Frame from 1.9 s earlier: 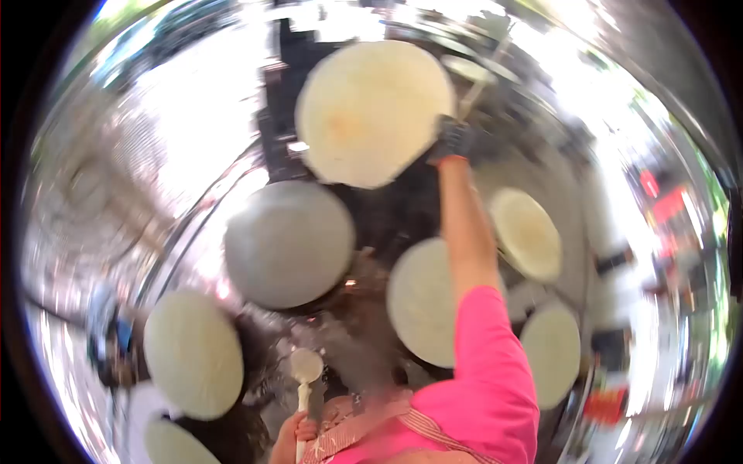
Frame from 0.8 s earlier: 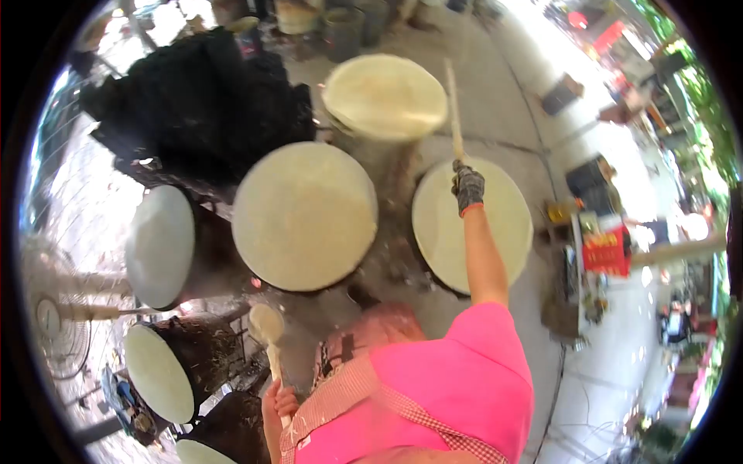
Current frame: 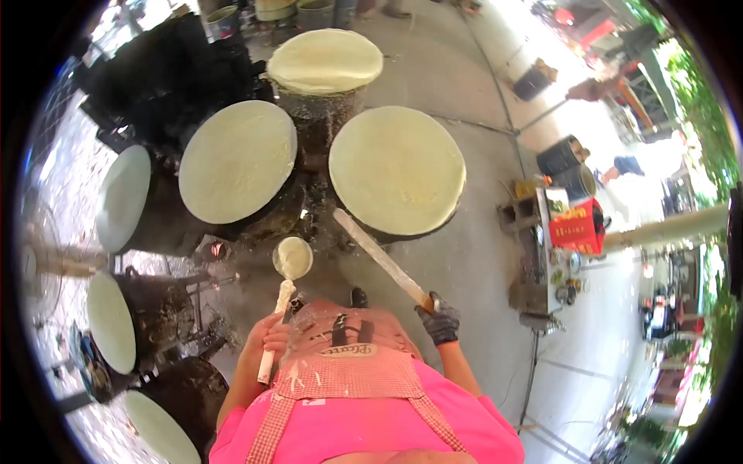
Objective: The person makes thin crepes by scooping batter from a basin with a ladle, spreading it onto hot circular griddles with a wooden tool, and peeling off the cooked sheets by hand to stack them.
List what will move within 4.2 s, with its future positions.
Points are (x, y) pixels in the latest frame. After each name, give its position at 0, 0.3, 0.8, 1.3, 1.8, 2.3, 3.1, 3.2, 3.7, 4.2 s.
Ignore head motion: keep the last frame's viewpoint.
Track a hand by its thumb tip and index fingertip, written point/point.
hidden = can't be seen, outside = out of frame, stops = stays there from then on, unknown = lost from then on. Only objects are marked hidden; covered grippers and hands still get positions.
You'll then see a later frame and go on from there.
metal ladle with batter-coated handle: (284, 295) (304, 326) (287, 339) (280, 328) (234, 305) (235, 291) (243, 325) (251, 349) outside (418, 460)
long flat wooden spreader: (385, 261) (369, 239) (350, 181) (499, 71) (491, 41) outside (353, 33) (349, 42) (255, 459) outside
thin round crepe: (397, 171) (398, 168) (394, 166) (453, 108) (518, 116) (382, 42) (323, 63) stops
left hand: (276, 316)/(290, 309) (300, 345)/(308, 347) (289, 356)/(293, 354) (280, 347)/(283, 349) (236, 324)/(239, 314) (241, 314)/(243, 302) (257, 344)/(255, 329) (267, 364)/(264, 351) outside (416, 459)/(416, 457)
right hand: (422, 308)/(432, 293) (417, 232)/(413, 221) (430, 177)/(430, 170) (510, 111)/(517, 114) (525, 65)/(529, 66) outside (363, 68)/(370, 77) (348, 66)/(354, 72) (259, 422)/(259, 416) outside/(363, 459)

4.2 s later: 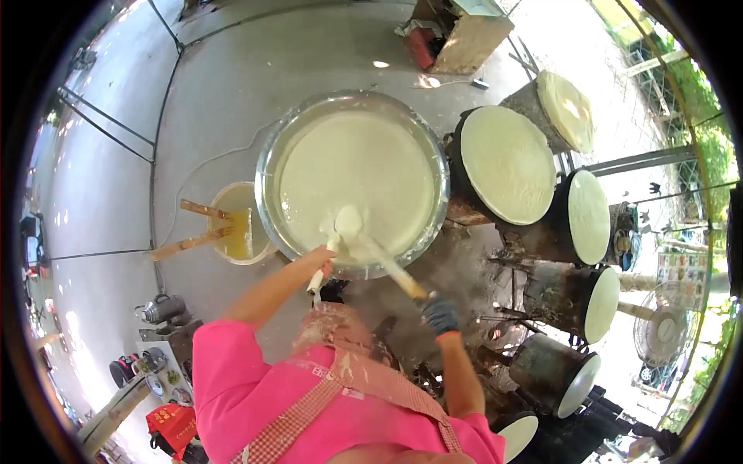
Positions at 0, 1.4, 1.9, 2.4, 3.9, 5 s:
metal ladle with batter-coated handle: (332, 247) (496, 435) outside outside outside (456, 453)
long flat wooden spreader: (396, 271) (442, 426) outside outside outside outside
left hand: (337, 253)/(335, 254) (491, 432)/(489, 437) outside outside outside (445, 452)/(449, 451)
right hand: (423, 300)/(433, 304) (397, 447)/(395, 446) outside outside outside outside

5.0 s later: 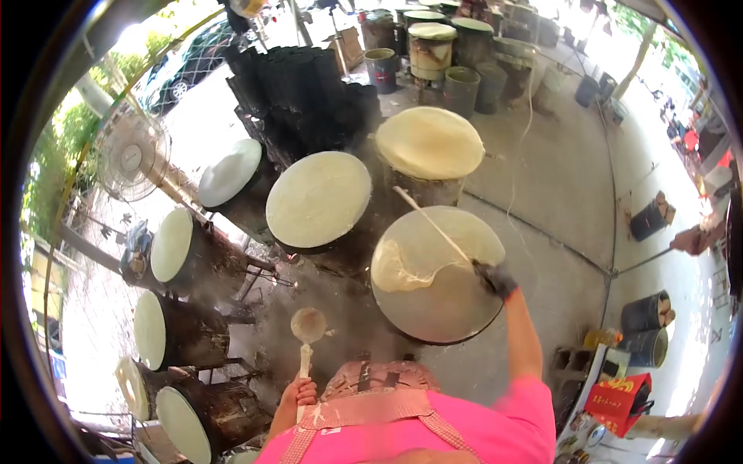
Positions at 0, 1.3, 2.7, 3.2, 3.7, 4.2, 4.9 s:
metal ladle with batter-coated handle: (305, 354) (239, 362) (317, 373) (289, 361) (306, 339) (366, 308) (261, 308)
long flat wooden spreader: (440, 231) (403, 354) (502, 269) (445, 326) (453, 310) (464, 343) (333, 294)
left hand: (307, 379)/(310, 365) (228, 395)/(240, 373) (302, 410)/(313, 387) (276, 381)/(278, 381) (295, 354)/(291, 359) (373, 328)/(370, 317) (261, 319)/(260, 319)
right hand: (476, 273)/(476, 275) (390, 388)/(401, 392) (499, 315)/(494, 324) (442, 358)/(440, 362) (469, 340)/(474, 333) (450, 378)/(459, 378) (349, 351)/(361, 343)

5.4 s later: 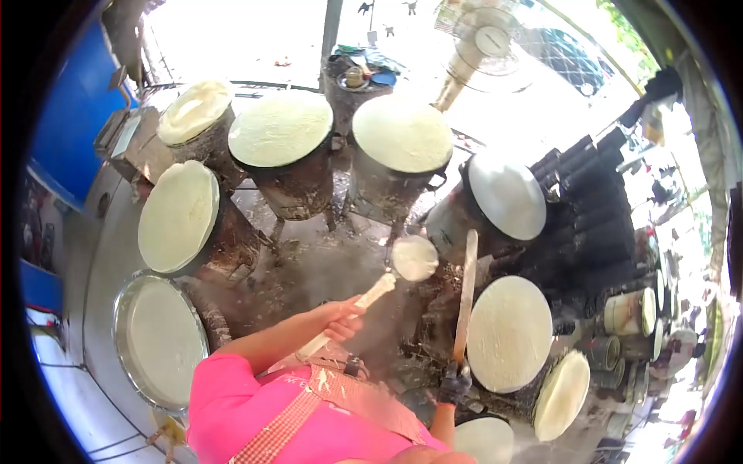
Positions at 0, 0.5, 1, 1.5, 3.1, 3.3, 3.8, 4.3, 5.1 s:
metal ladle with batter-coated handle: (376, 290) (301, 235) (325, 213) (318, 223) (169, 271) (175, 269) (218, 326) (205, 297) (163, 249)
long flat wooden spreader: (466, 302) (441, 210) (375, 159) (386, 97) hidden hidden (194, 272) (101, 78) hidden
thin round crepe: (402, 133) (402, 133) (402, 133) (406, 120) (190, 109) (172, 105) (170, 112) (170, 112) hidden
thin round crepe: (178, 217) (178, 217) (178, 217) (178, 217) (178, 217) (178, 217) (161, 217) (129, 134) (190, 108)
left hand: (364, 311)/(373, 302) (296, 247)/(298, 245) (321, 227)/(329, 223) (317, 240)/(315, 243) (179, 281)/(177, 277) (186, 277)/(183, 271) (220, 334)/(217, 326) (217, 308)/(214, 298) (170, 258)/(170, 250)
right hand: (453, 362)/(459, 359) (445, 251)/(452, 256) (414, 189)/(423, 180) (437, 121)/(440, 119) (227, 93)/(232, 96) (206, 113)/(212, 112) (192, 214)/(189, 214) (140, 85)/(143, 85) (220, 94)/(230, 96)

